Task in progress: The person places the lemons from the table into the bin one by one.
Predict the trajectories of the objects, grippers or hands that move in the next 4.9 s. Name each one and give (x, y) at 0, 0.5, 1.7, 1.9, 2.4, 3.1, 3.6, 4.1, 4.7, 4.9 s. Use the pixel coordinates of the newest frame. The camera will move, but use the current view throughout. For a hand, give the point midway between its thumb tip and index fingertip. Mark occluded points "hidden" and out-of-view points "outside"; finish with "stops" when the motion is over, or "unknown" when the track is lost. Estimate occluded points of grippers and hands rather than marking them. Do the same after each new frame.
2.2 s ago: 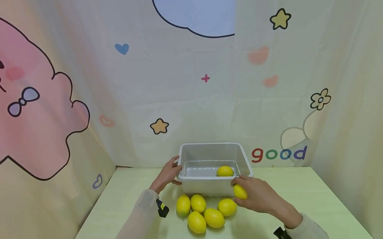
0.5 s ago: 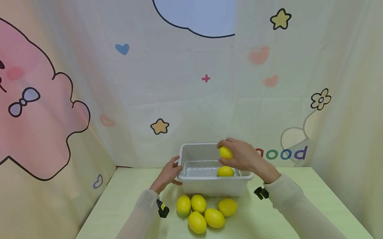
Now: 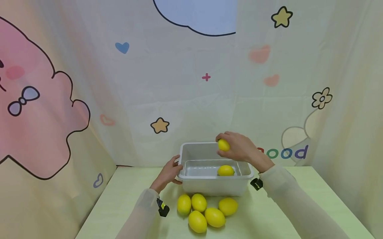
yellow lemon: (224, 145) (220, 144) (216, 142) (216, 146) (214, 148) (205, 174) stops
right hand: (218, 145) (215, 145) (212, 145) (212, 148) (209, 150) (211, 149) (213, 149) (215, 152) (221, 161) (223, 163)

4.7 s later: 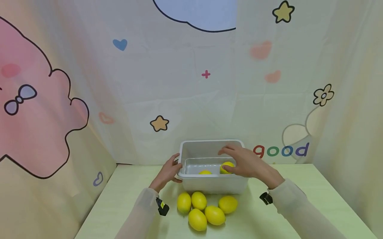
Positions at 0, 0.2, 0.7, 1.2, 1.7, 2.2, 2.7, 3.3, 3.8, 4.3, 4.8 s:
right hand: (221, 159) (223, 161) (224, 173) (225, 188) (225, 195) (224, 199) (223, 200) (222, 202) stops

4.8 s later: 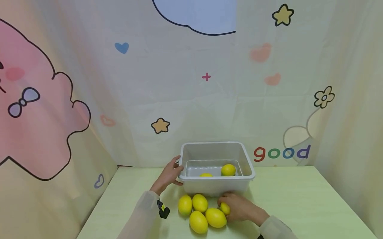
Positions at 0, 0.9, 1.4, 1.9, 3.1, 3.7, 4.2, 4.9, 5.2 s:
yellow lemon: (226, 208) (230, 203) (230, 195) (230, 182) (223, 155) (217, 155) (219, 153) (219, 150) (219, 149)
right hand: (222, 207) (226, 200) (226, 193) (226, 181) (220, 156) (215, 156) (216, 155) stops

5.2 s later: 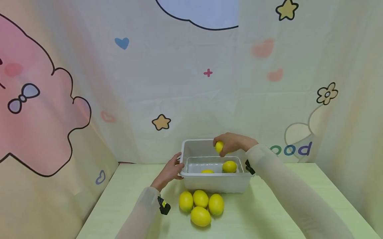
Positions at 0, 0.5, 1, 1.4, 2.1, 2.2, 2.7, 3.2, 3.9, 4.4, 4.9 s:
yellow lemon: (220, 147) (222, 150) (220, 154) (221, 169) stops
right hand: (218, 150) (217, 152) (215, 154) (215, 151) (221, 149) (223, 149) (233, 150) (243, 151) (248, 153) stops

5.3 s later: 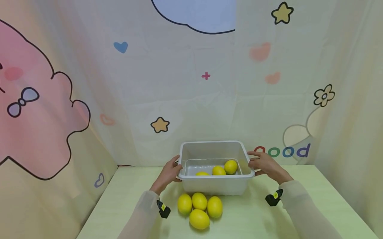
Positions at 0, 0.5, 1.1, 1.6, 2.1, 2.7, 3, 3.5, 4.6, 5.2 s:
yellow lemon: (199, 219) (199, 219) (199, 219) (199, 219) (199, 219) (199, 219) (199, 219) (200, 222) (199, 231) (200, 232)
left hand: (184, 157) (180, 159) (179, 169) (186, 186) (198, 202) (204, 209) (205, 213) (206, 217) (207, 228) (208, 229)

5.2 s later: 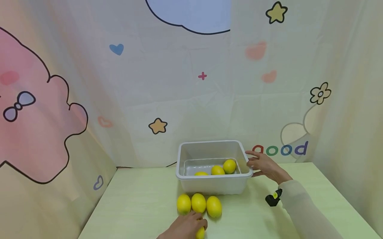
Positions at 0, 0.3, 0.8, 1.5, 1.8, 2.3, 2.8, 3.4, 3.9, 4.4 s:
yellow lemon: (199, 232) (200, 231) (198, 225) (196, 207) (194, 197) (192, 180) (193, 167) (195, 158) (196, 154) (195, 153)
left hand: (207, 229) (208, 229) (204, 222) (203, 202) (201, 194) (199, 178) (199, 167) (201, 160) (202, 156) (202, 154)

